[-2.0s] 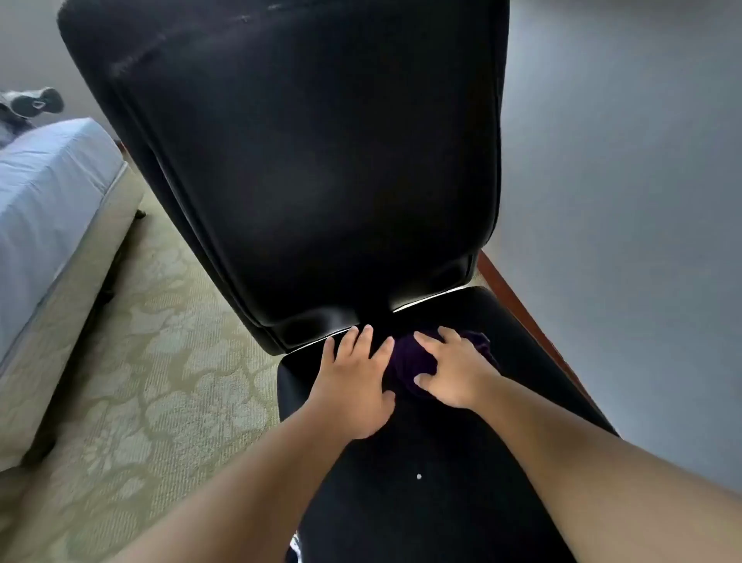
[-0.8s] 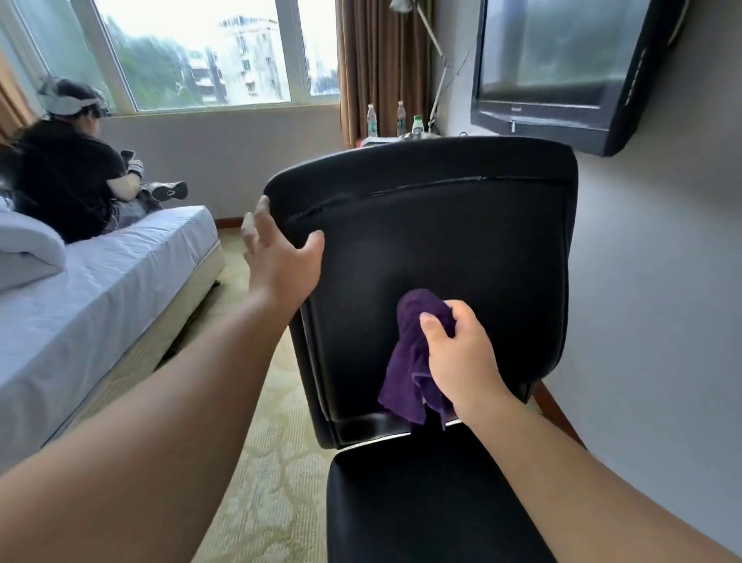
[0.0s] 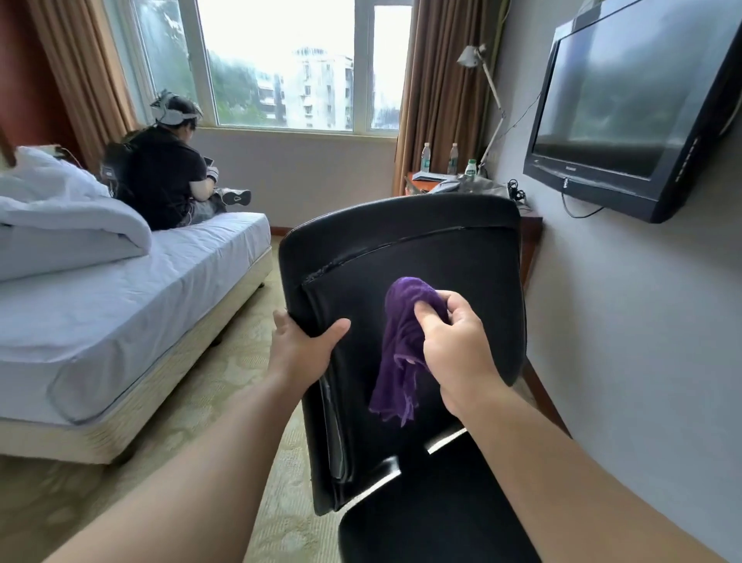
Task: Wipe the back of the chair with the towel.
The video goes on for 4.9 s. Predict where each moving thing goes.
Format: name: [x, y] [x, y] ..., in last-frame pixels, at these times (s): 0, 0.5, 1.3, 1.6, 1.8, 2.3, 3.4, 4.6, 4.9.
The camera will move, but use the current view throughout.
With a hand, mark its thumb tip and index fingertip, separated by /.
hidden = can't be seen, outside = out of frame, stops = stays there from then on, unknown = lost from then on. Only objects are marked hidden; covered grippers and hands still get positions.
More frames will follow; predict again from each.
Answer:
purple towel: [401, 346] [331, 457] outside outside outside outside outside outside outside
black leather office chair: [423, 389] [400, 487] outside outside outside outside outside outside outside
left hand: [346, 319]/[306, 315] [248, 381]/[266, 384] [221, 377]/[216, 310] [208, 383]/[198, 314] [201, 392]/[196, 325] [201, 388]/[193, 317] [208, 386]/[200, 319] [209, 389]/[203, 320] [201, 391]/[190, 319]
right hand: [419, 295]/[413, 301] [349, 374]/[339, 380] [253, 519]/[248, 478] [278, 418]/[269, 394] [240, 509]/[222, 473] [244, 490]/[218, 464] [213, 531]/[207, 495] [254, 477]/[238, 445] [250, 480]/[218, 466]

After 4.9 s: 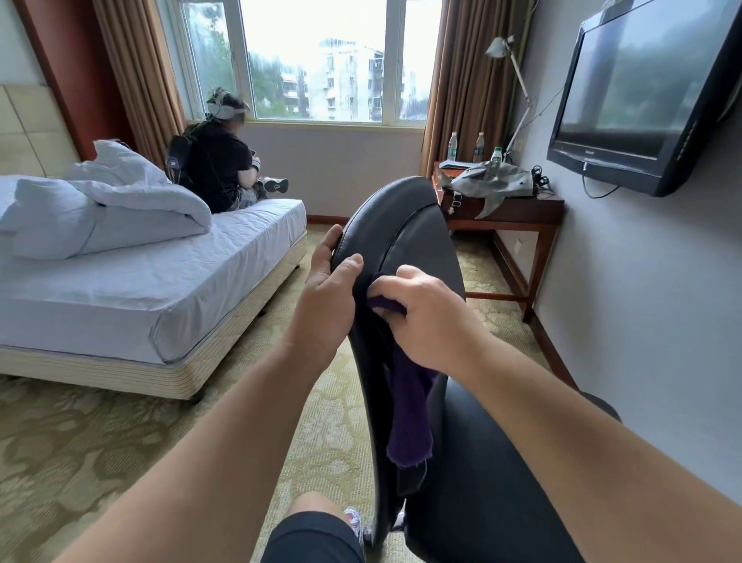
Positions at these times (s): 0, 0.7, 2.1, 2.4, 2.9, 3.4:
purple towel: [409, 383] [411, 380] [429, 269] [451, 258] [445, 263] [428, 290]
black leather office chair: [441, 389] [442, 377] [439, 295] [449, 288] [444, 298] [422, 308]
left hand: [355, 257]/[342, 224] [354, 256]/[343, 224] [358, 205]/[369, 189] [371, 200]/[383, 184] [389, 179]/[375, 192] [361, 206]/[349, 221]
right hand: [379, 305]/[363, 297] [378, 300]/[362, 291] [416, 211]/[409, 206] [435, 203]/[430, 198] [427, 210]/[418, 206] [399, 228]/[390, 223]

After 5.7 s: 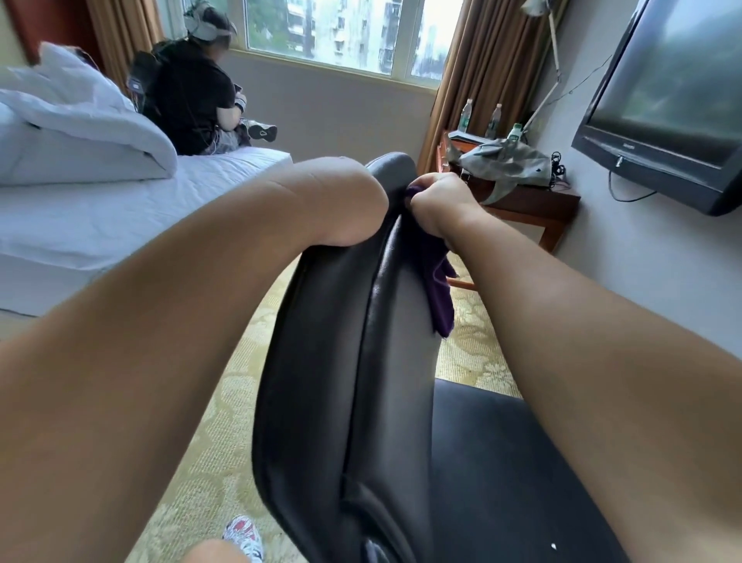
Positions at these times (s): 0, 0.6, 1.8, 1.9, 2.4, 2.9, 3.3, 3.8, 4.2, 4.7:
purple towel: [437, 265] [423, 456] [425, 305] [414, 332] [394, 503] [413, 332] [446, 265] [468, 252] [436, 292] [460, 255]
black leather office chair: [394, 389] [401, 423] [381, 372] [375, 372] [416, 383] [375, 345] [386, 322] [386, 309] [384, 336] [389, 324]
left hand: [350, 204]/[340, 211] [348, 198]/[344, 207] [374, 182]/[365, 193] [369, 183]/[360, 194] [385, 193]/[375, 191] [372, 169]/[353, 173] [374, 168]/[354, 176] [369, 174]/[365, 177] [374, 184]/[365, 174] [371, 178]/[359, 168]
right hand: [411, 204]/[397, 195] [357, 353]/[345, 342] [387, 227]/[378, 220] [366, 252]/[356, 247] [326, 378]/[297, 362] [381, 224]/[370, 213] [433, 188]/[432, 187] [461, 179]/[457, 181] [397, 215]/[390, 213] [455, 183]/[451, 184]

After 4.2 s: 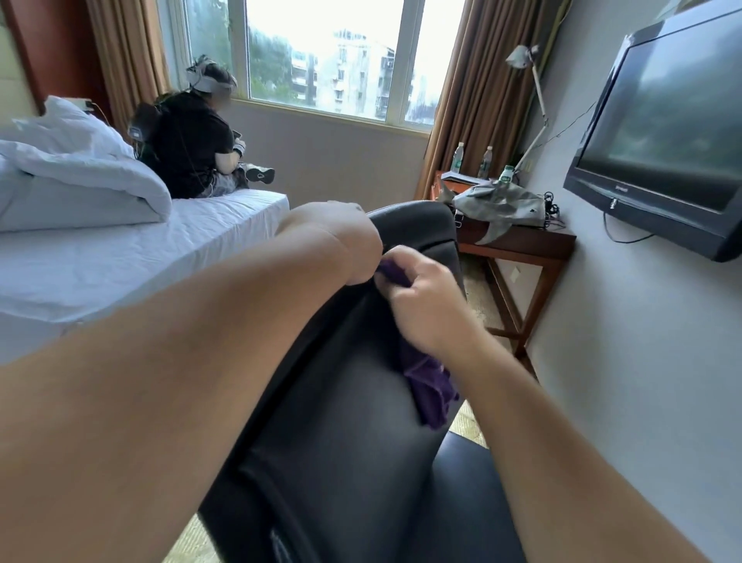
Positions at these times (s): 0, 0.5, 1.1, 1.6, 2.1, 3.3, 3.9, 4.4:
purple towel: [424, 366] [453, 309] [393, 404] outside outside outside outside outside
black leather office chair: [365, 418] [372, 401] [368, 473] outside outside outside outside outside
left hand: [352, 244]/[343, 232] [350, 237]/[338, 225] [363, 234]/[345, 237] [272, 411]/[326, 338] outside [231, 561]/outside outside outside
right hand: [378, 278]/[370, 275] [445, 234]/[441, 234] [357, 292]/[347, 288] [296, 443]/[281, 441] outside outside outside outside

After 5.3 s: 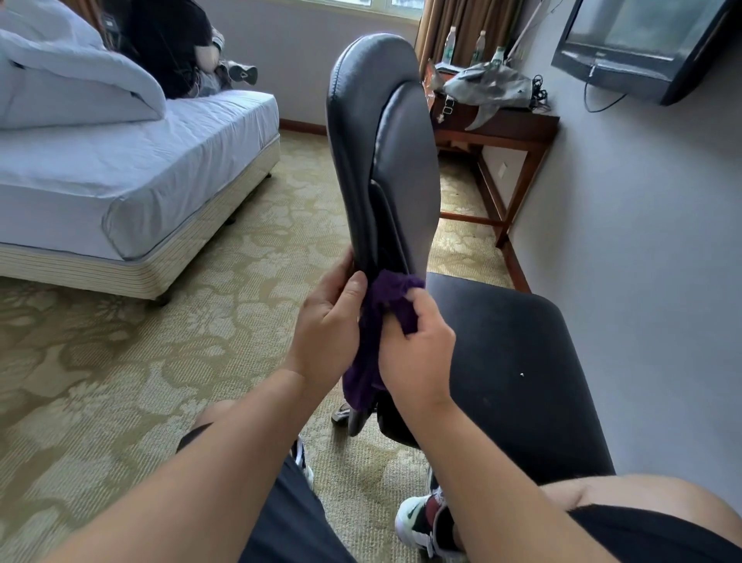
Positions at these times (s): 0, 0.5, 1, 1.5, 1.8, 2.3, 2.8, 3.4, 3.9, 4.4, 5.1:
purple towel: [371, 337] [378, 318] [385, 351] [394, 389] [388, 364] [386, 409] [400, 382] [401, 394] [375, 383] [375, 370] [379, 414]
right hand: [391, 311]/[384, 297] [393, 279]/[378, 264] [398, 310]/[388, 309] [405, 368]/[402, 353] [404, 330]/[405, 320] [397, 387]/[398, 372] [413, 366]/[415, 350] [414, 375]/[415, 364] [383, 363]/[375, 366] [387, 348]/[388, 348] [384, 383]/[382, 378]

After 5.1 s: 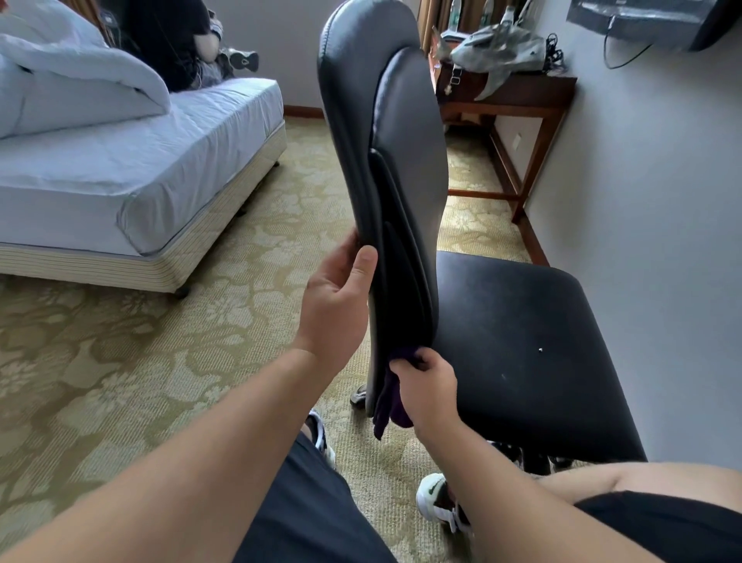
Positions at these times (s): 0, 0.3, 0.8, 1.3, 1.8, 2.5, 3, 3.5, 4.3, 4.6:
purple towel: [391, 392] [397, 317] [384, 307] [391, 310] [383, 262] [382, 397] [410, 369] [385, 256] [385, 369] [390, 415]
left hand: [367, 252]/[370, 225] [365, 250]/[369, 226] [359, 250]/[364, 226] [358, 243]/[364, 221] [357, 248]/[366, 232] [358, 249]/[360, 224] [369, 255]/[372, 224] [367, 264]/[369, 260] [356, 248]/[362, 224] [364, 254]/[373, 228]
right hand: [394, 362]/[393, 357] [396, 269]/[394, 263] [394, 288]/[391, 285] [388, 297]/[382, 296] [375, 160]/[371, 154] [386, 385]/[386, 378] [424, 344]/[423, 333] [377, 155]/[370, 118] [388, 369]/[384, 358] [411, 388]/[399, 380]

